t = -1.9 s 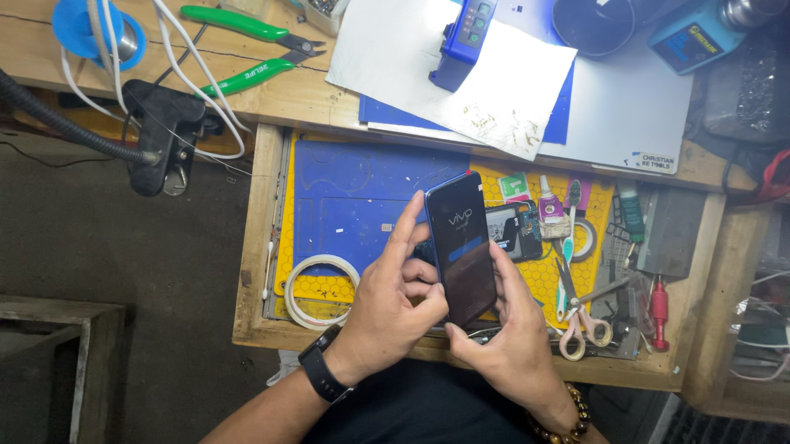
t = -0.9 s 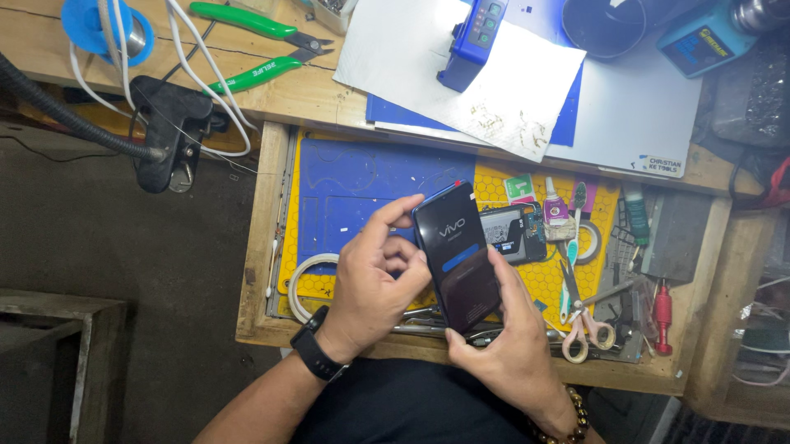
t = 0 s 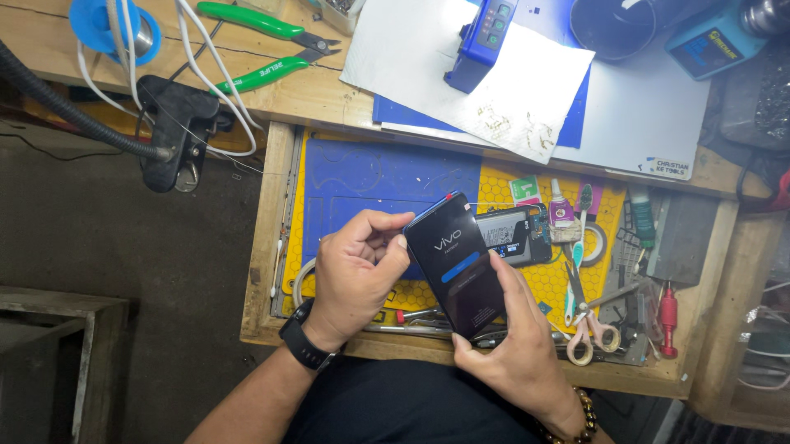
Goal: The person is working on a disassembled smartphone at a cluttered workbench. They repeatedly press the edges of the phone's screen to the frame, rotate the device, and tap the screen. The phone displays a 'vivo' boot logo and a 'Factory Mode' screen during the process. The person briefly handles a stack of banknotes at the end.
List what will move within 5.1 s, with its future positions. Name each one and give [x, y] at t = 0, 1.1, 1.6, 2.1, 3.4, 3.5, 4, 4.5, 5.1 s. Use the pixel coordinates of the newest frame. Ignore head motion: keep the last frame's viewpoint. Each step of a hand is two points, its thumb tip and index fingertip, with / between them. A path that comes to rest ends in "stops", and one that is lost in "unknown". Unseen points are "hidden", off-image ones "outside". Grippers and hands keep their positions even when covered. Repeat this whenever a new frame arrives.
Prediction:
blue vivo smartphone: [456, 264] [441, 262] [431, 253] stops
left hand: [405, 238]/[413, 219] [471, 286]/[419, 212] [455, 277]/[408, 197] [458, 282]/[413, 204] [462, 282]/[418, 206] [463, 281]/[417, 205] [459, 284]/[408, 199] [459, 287]/[412, 200] [459, 291]/[412, 200]
right hand: [456, 336]/[494, 252] [449, 340]/[488, 272] [488, 341]/[483, 297] [487, 333]/[480, 295] [486, 310]/[492, 283] [482, 311]/[491, 282] [479, 308]/[492, 280] [486, 307]/[500, 278] [486, 307]/[494, 280]

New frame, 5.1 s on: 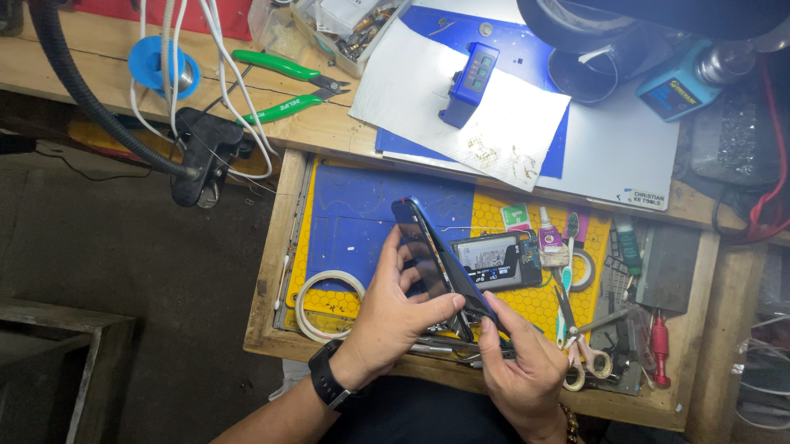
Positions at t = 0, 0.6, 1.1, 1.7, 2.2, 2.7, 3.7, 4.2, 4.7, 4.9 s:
blue vivo smartphone: [437, 265] [441, 268] [447, 274] [447, 274] [444, 266] [451, 268] [463, 263] [443, 250] [429, 247] [422, 249]
left hand: [457, 301]/[416, 218] [457, 306]/[421, 220] [449, 310]/[429, 224] [449, 308]/[438, 229] [458, 315]/[415, 215] [471, 324]/[417, 219] [454, 312]/[454, 202] [424, 282]/[456, 199] [412, 272]/[452, 202] [417, 267]/[454, 204]
right hand: [484, 320]/[491, 293] [486, 320]/[490, 297] [497, 319]/[508, 298] [500, 313]/[510, 294] [479, 332]/[485, 307] [482, 334]/[486, 306] [516, 208]/[504, 206] [503, 218]/[501, 223] [497, 225]/[495, 225] [490, 228]/[491, 227]

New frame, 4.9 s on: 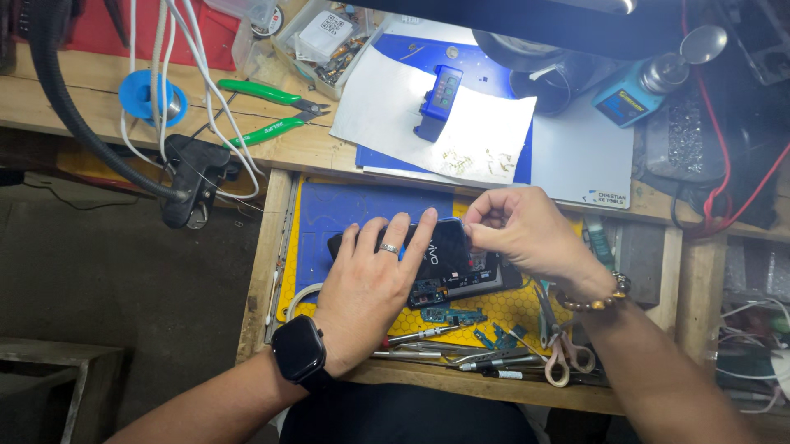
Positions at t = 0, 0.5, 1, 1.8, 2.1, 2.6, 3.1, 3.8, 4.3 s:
blue vivo smartphone: [400, 253] [399, 251] [399, 247] [404, 247] [405, 246] [404, 245] [373, 242] [373, 239] [381, 242]
small silver SIM card tray: hidden [466, 227] [468, 222] [474, 226] [479, 226] [496, 204] [504, 163] stops
left hand: [395, 270]/[426, 207] [394, 260]/[428, 204] [387, 261]/[428, 200] [395, 260]/[436, 201] [394, 260]/[436, 203] [387, 268]/[423, 199] [361, 275]/[387, 186] [373, 282]/[372, 198] [378, 277]/[380, 199]
right hand: [463, 230]/[465, 230] [468, 223]/[466, 223] [472, 216]/[469, 217] [481, 220]/[476, 217] [489, 217]/[482, 215] [518, 200]/[512, 203] [544, 168]/[550, 156] [572, 425]/[564, 440] [537, 419]/[530, 426]

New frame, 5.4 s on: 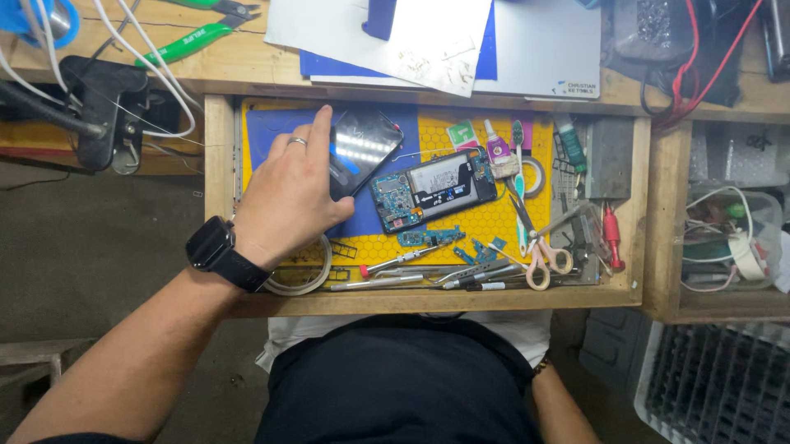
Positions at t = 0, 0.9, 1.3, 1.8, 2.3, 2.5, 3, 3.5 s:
stack of banknotes: hidden hidden [591, 391] [536, 332] [516, 316] [516, 308] [513, 301] [503, 291]
left hand: [347, 205]/[322, 109] [345, 217]/[328, 122] [360, 210]/[353, 131] [545, 334]/[545, 341] [516, 336]/[512, 327] [515, 336]/[516, 315] [523, 325]/[534, 301] [515, 292]/[523, 277]
right hand: [496, 311]/[492, 303] [502, 373]/[502, 355] [590, 395]/[596, 363] [534, 346]/[536, 308] [542, 328]/[550, 303] [535, 332]/[541, 315] [542, 329]/[546, 315] [542, 323]/[537, 307]

